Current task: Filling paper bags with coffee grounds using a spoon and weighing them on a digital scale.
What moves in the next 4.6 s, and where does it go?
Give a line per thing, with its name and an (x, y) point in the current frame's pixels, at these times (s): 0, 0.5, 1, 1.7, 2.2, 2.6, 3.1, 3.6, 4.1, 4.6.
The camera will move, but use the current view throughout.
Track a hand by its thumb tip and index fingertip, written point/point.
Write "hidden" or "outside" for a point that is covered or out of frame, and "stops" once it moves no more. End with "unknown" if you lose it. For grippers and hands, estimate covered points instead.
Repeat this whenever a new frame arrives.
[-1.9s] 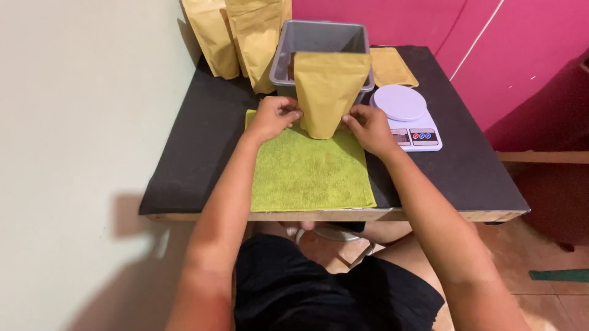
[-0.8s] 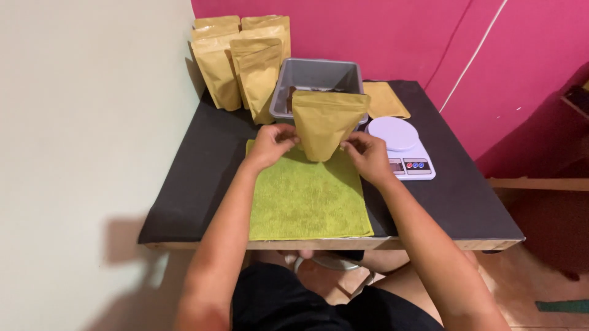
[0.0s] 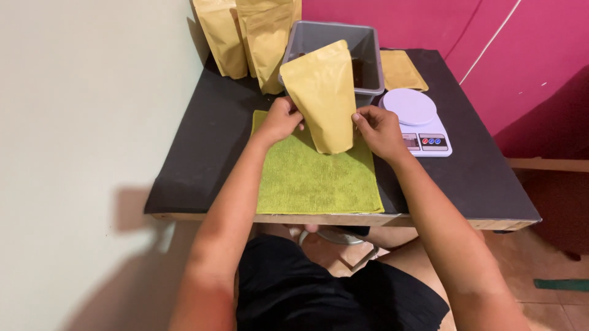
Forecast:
filled kraft paper pouch: (324, 97) (329, 96) (344, 76) (335, 94) (332, 96) (342, 80) (336, 84) (346, 101) stops
left hand: (307, 110)/(312, 104) (311, 136)/(315, 132) (311, 105)/(310, 100) (323, 107)/(303, 78) (306, 93)/(300, 82) (326, 111)/(318, 99) (329, 119)/(319, 115) (337, 130)/(326, 126) (337, 126)/(321, 134) (325, 130)/(312, 137)
right hand: (355, 115)/(352, 116) (357, 115)/(353, 118) (362, 106)/(359, 104) (492, 91)/(462, 86) (372, 105)/(367, 97) (364, 106)/(362, 104) (351, 115)/(353, 116) (380, 103)/(367, 99) (373, 103)/(366, 86) (337, 136)/(347, 117)

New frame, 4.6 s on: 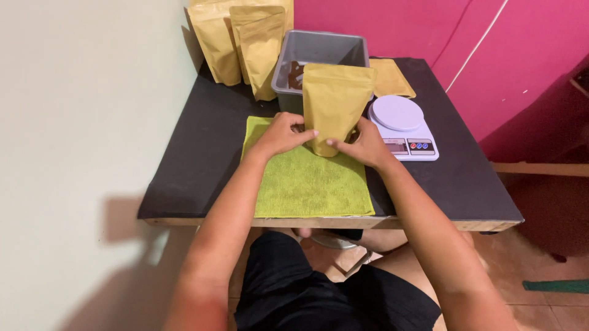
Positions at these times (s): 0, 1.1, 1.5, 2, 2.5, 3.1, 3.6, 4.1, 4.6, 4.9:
filled kraft paper pouch: (334, 107) (334, 104) (333, 107) (332, 100) (325, 103) (326, 101) (336, 91) (331, 90) (326, 110) (326, 107)
left hand: (318, 135)/(305, 142) (309, 131)/(308, 137) (307, 139)/(308, 135) (304, 133)/(308, 129) (299, 138)/(301, 134) (301, 138)/(303, 134) (303, 127)/(306, 122) (305, 127)/(304, 121) (304, 124)/(308, 125) (301, 134)/(304, 133)
right hand: (329, 141)/(339, 123) (326, 151)/(332, 135) (338, 151)/(339, 135) (341, 139)/(339, 128) (339, 139)/(339, 131) (340, 140)/(341, 132) (345, 129)/(345, 128) (348, 128)/(346, 124) (343, 126)/(347, 130) (338, 139)/(340, 140)

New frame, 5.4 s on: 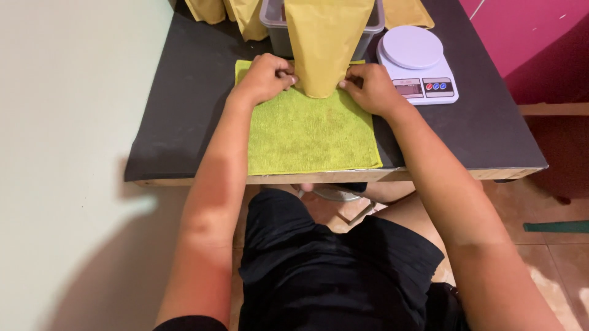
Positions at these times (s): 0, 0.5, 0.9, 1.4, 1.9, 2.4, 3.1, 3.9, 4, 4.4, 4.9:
filled kraft paper pouch: (326, 39) (326, 37) (326, 38) (332, 20) (327, 27) (324, 38) (325, 27) (321, 43) (322, 43) (321, 44) (321, 38)
left hand: (296, 80)/(298, 80) (293, 80)/(296, 78) (294, 84)/(296, 82) (295, 67)/(299, 66) (293, 75)/(296, 74) (292, 81)/(293, 83) (293, 69)/(295, 65) (294, 86)/(294, 85) stops
right hand: (341, 82)/(348, 89) (343, 87)/(344, 84) (343, 86)/(344, 84) (342, 76)/(345, 75) (340, 79)/(343, 77) (340, 85)/(342, 84) (341, 80)/(344, 76) (337, 85)/(341, 85) stops

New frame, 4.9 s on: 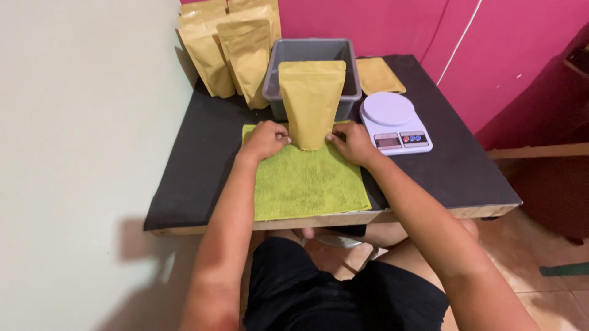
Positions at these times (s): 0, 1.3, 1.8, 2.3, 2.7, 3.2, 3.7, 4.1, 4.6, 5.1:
filled kraft paper pouch: (311, 103) (211, 78) (206, 69) (200, 59) (203, 64) stops
foil-lined kraft paper pouch: (380, 76) (380, 76) (380, 76) (380, 76) (372, 78) (370, 3) (281, 84) (285, 82) (286, 92) (295, 102)
left hand: (289, 139)/(291, 139) (236, 119)/(210, 94) (227, 98)/(200, 88) (226, 93)/(203, 74) (209, 99)/(177, 91) (271, 67)/(250, 52) (275, 63)/(251, 59) (273, 65)/(250, 54) (276, 66)/(259, 54) (267, 68)/(274, 78)
right hand: (329, 138)/(332, 136) (326, 141)/(327, 136) (350, 100)/(348, 94) (421, 67)/(424, 64) (387, 81)/(401, 78) (403, 39)/(406, 34) (298, 134)/(313, 96) (292, 132)/(300, 117) (304, 141)/(305, 131) (307, 119)/(293, 122)

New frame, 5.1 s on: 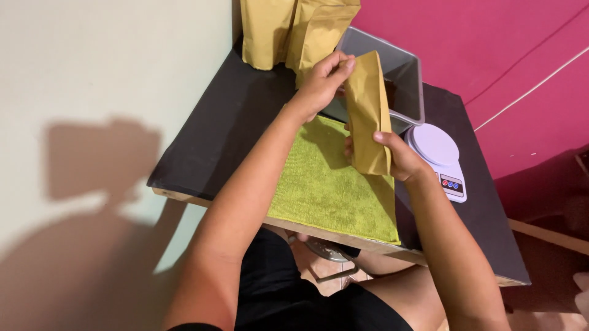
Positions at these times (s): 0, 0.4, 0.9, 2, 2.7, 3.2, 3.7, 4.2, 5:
foil-lined kraft paper pouch: (368, 112) (361, 105) (355, 84) (332, 85) (321, 76) (284, 78) (298, 94) (309, 89) (317, 83)
white plastic spoon: (395, 111) (395, 111) (395, 111) (395, 111) (395, 111) (379, 100) (366, 98) (357, 101) (380, 71)
left hand: (354, 62)/(352, 75) (341, 55)/(337, 67) (373, 78)/(348, 59) (352, 77)/(339, 67) (337, 73)/(336, 41) (304, 92)/(300, 38) (309, 112)/(306, 54) (317, 106)/(315, 50) (326, 106)/(322, 49)
right hand: (376, 135)/(348, 129) (369, 156)/(348, 154) (345, 143)/(338, 133) (383, 117)/(390, 111) (397, 106)/(397, 97) (385, 126)/(387, 126) (377, 124)/(362, 125) (367, 124)/(366, 129) (379, 96)/(379, 101)

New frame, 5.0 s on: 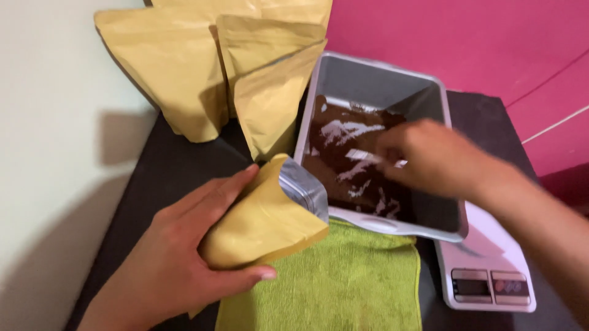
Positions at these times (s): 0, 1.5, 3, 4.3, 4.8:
foil-lined kraft paper pouch: (260, 223) (257, 228) (262, 228) (277, 240) (274, 239)
white plastic spoon: (373, 158) (343, 119) (354, 129) (347, 113) (368, 109)
left hand: (276, 280)/(254, 168) (276, 280)/(260, 169) (275, 278)/(265, 174) (288, 292)/(280, 187) (285, 291)/(276, 185)
right hand: (378, 166)/(380, 172) (362, 135)/(369, 130) (376, 138)/(380, 147) (349, 113)/(350, 114) (385, 112)/(379, 114)

